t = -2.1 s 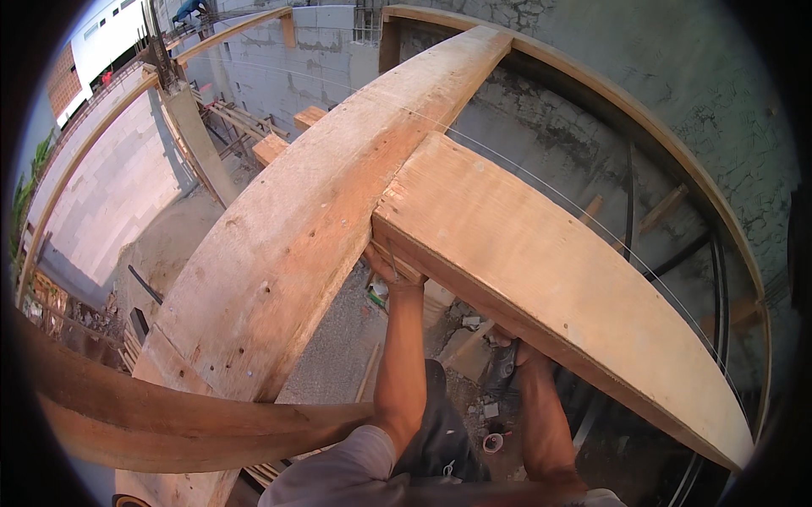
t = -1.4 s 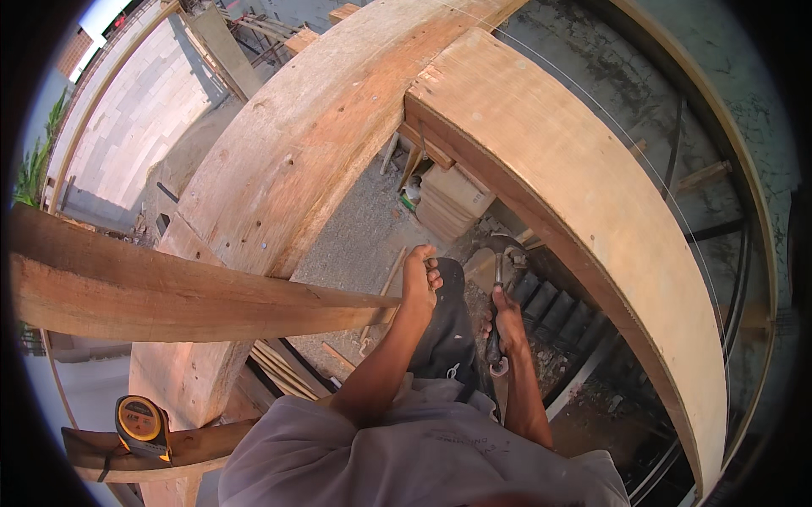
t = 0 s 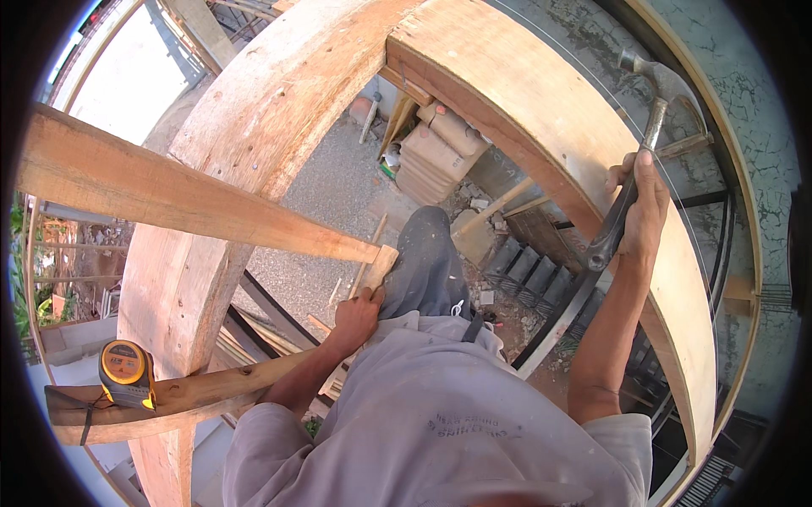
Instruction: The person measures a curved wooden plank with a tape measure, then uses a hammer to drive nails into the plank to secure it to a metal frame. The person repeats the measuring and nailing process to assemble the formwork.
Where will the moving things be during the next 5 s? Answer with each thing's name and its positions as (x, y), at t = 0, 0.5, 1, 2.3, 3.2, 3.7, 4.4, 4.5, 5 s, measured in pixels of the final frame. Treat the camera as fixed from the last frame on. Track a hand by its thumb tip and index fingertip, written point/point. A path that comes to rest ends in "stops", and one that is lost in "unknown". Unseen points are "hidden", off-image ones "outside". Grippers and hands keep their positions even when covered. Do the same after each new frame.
claw hammer with black grip: (642, 158) (606, 148) (594, 149) (599, 152) (609, 151) (612, 152) (618, 156) (620, 158) (616, 149)
left hand: (371, 312)/(377, 295) (376, 299)/(383, 285) (427, 277)/(436, 266) (359, 120)/(390, 115) (398, 81)/(428, 68) (399, 85)/(430, 80) (398, 82)/(427, 60) (396, 82)/(426, 61) (390, 80)/(416, 64)
right hand: (645, 147)/(618, 166) (608, 142)/(585, 170) (593, 144)/(572, 174) (597, 147)/(582, 183) (607, 144)/(591, 173) (608, 148)/(592, 172) (609, 159)/(594, 171) (612, 161)/(597, 172) (613, 152)/(594, 168)

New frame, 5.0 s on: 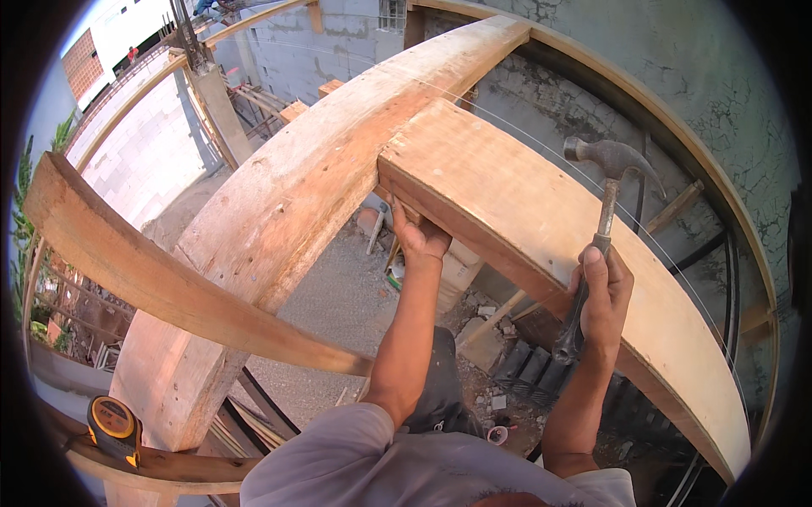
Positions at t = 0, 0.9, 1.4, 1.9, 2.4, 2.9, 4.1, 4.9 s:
claw hammer with black grip: (600, 241) (511, 343) (460, 280) (476, 307) (472, 317) (458, 263) (505, 326) (528, 299)
left hand: (385, 197)/(410, 180) (399, 196)/(433, 175) (398, 196)/(439, 181) (400, 200)/(435, 179) (404, 195)/(436, 178) (402, 195)/(434, 175) (404, 193)/(435, 175) (394, 194)/(431, 176)
right hand: (596, 246)/(581, 266) (485, 339)/(491, 327) (448, 289)/(462, 282) (447, 291)/(459, 278) (444, 288)/(459, 283) (450, 279)/(458, 276) (468, 324)/(473, 294) (487, 320)/(484, 300)

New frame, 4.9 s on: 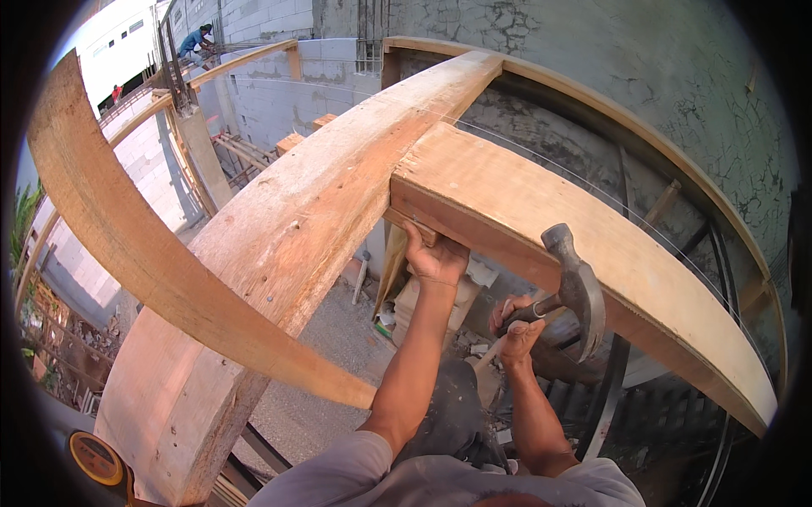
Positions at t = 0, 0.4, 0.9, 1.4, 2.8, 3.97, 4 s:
claw hammer with black grip: (548, 305) (477, 314) (397, 327) (395, 343) (452, 322) (460, 273) (462, 275)
left hand: (401, 219)/(433, 202) (400, 260)/(438, 243) (415, 308)/(420, 319) (408, 320)/(367, 309) (455, 320)/(458, 321) (405, 224)/(433, 209) (405, 224)/(433, 210)
right hand: (514, 331)/(502, 316) (472, 332)/(468, 335) (501, 212)/(485, 212) (489, 184)/(481, 188) (460, 344)/(445, 357) (464, 290)/(473, 287) (463, 290)/(472, 287)

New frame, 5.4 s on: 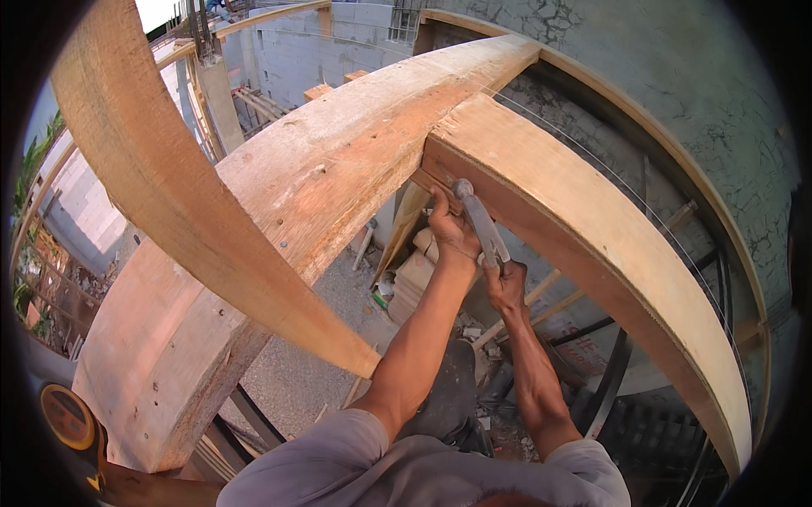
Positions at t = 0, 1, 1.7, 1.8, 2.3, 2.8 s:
claw hammer with black grip: (488, 241) (503, 225) (514, 269) (509, 263) (561, 336) (567, 341)
left hand: (429, 181)/(459, 169) (443, 190)/(468, 174) (474, 199)/(475, 182) (472, 203)/(475, 191) (473, 193)/(472, 173) (473, 192)/(473, 172)
right hand: (488, 257)/(491, 263) (500, 243)/(489, 270) (498, 277)/(499, 278) (492, 284)/(499, 282) (523, 324)/(507, 290) (531, 337)/(515, 286)

